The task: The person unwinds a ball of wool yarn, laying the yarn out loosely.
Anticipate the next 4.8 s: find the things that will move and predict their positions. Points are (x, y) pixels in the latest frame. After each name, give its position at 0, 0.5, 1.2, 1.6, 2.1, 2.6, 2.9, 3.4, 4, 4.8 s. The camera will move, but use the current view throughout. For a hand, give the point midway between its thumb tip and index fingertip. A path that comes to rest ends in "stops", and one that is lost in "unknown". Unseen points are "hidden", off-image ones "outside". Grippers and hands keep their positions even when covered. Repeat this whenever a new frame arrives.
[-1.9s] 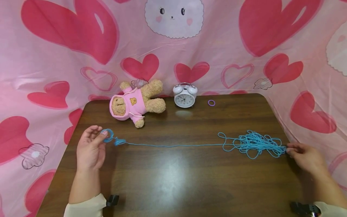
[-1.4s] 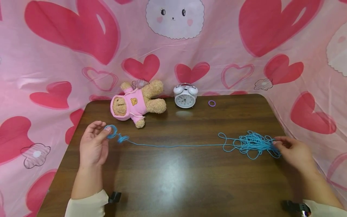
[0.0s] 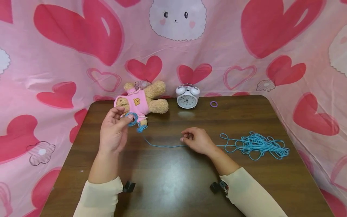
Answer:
blue wool yarn: (253, 145) (254, 145) (254, 145) (253, 145) (253, 145) (253, 144) (253, 144) (263, 143) (245, 143) (250, 143)
left hand: (126, 112) (132, 111) (131, 112) (129, 115) (120, 120) (114, 124) (109, 125) (102, 127) (93, 128) (73, 130)
right hand: (182, 138) (157, 138) (150, 136) (160, 137) (171, 136) (190, 136) (202, 134) (225, 133) (254, 132) (292, 137)

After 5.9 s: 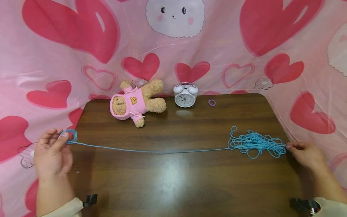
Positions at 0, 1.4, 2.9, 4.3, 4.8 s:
blue wool yarn: (250, 143) (264, 143) (253, 143) stops
left hand: (59, 132) (76, 121) (111, 106) (121, 109) (119, 113)
right hand: (293, 147) (228, 132) (154, 149) (147, 154) (164, 149)

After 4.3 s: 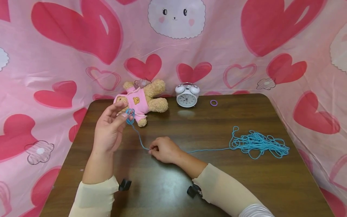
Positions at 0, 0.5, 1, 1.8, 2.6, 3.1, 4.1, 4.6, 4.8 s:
blue wool yarn: (253, 143) (253, 143) (253, 143) (257, 142) (243, 142) (250, 141) stops
left hand: (123, 108) (121, 113) (119, 119) (117, 125) (108, 127) (101, 127) (94, 128) stops
right hand: (148, 153) (166, 148) (185, 144) (215, 136) (250, 137) (277, 138) (294, 145) (293, 147) (294, 148)

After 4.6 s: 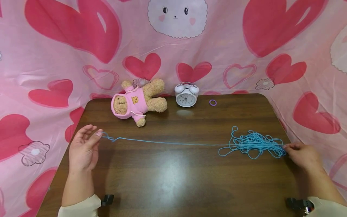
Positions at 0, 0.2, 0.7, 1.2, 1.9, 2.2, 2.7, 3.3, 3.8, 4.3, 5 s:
blue wool yarn: (252, 143) (252, 143) (252, 143) (251, 143) (254, 143) (256, 145) (257, 145) (256, 144) (256, 143) (267, 143) (254, 141)
left hand: (94, 130) (94, 129) (97, 128) (102, 126) (120, 123) (127, 118) (133, 115) (128, 117) (130, 121) (143, 121) (174, 124)
right hand: (291, 147) (292, 148) (294, 144) (260, 130) (202, 133) (182, 139) (158, 147) (174, 142) (201, 134) (227, 139) (272, 145)

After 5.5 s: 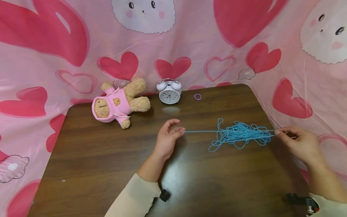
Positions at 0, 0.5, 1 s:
left hand: (182, 128) (198, 136) (198, 142)
right hand: (282, 133) (284, 135) (275, 135)

